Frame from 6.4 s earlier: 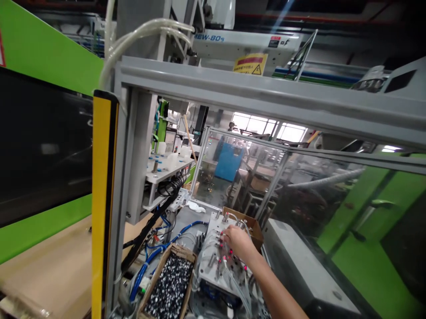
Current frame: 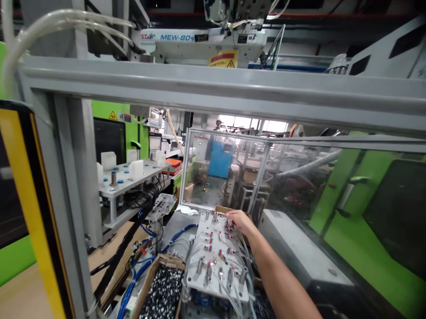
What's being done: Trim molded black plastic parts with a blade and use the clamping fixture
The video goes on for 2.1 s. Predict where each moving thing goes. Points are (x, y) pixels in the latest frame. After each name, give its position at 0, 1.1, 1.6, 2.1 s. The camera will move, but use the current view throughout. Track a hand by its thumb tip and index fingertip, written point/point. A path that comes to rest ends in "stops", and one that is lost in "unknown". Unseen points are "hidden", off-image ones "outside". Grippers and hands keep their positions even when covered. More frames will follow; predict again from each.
right hand: (224, 214)/(225, 219) (218, 214)/(216, 218) (209, 205)/(210, 209) (221, 214)/(221, 215)

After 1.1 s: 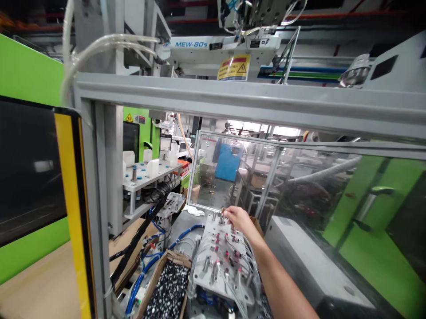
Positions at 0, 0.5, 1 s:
right hand: (225, 216)/(223, 219) (217, 207)/(217, 210) (229, 215)/(228, 217)

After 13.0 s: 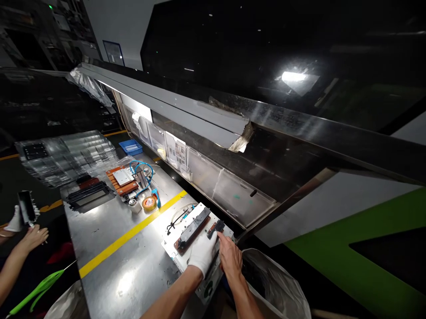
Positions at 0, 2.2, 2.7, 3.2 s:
left hand: (213, 241)/(217, 232) (197, 229)/(200, 219) unknown
right hand: (223, 239)/(218, 232) (208, 226)/(202, 220) (210, 225)/(205, 218) (197, 245)/(189, 236)

